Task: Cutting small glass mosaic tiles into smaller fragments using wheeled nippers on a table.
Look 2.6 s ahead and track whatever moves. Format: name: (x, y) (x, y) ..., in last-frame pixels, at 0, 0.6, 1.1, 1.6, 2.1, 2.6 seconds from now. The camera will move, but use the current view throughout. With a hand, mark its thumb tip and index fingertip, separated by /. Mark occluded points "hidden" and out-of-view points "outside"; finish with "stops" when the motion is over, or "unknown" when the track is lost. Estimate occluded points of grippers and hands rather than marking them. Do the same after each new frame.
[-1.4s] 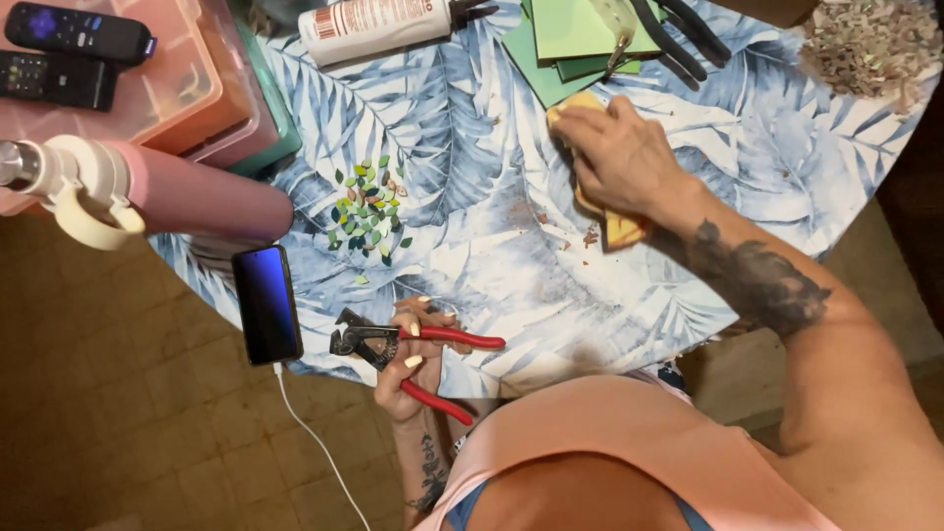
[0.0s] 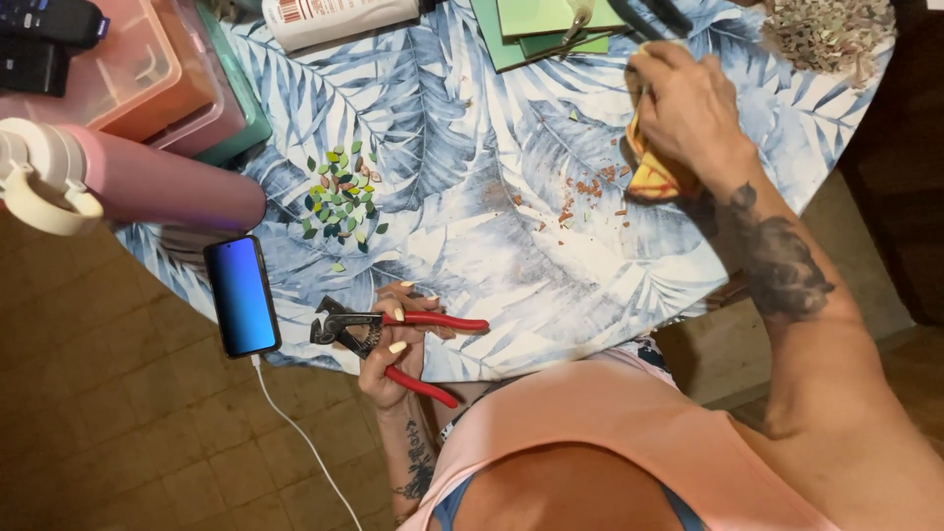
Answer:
yellow cleaning cloth: (655, 140) (620, 150) (619, 171) (494, 195) (674, 143) (759, 100)
right hand: (649, 90)/(630, 67) (593, 130)/(579, 95) (603, 159)/(577, 137) (482, 211)/(461, 186) (647, 139)/(629, 114) (695, 118)/(673, 77)

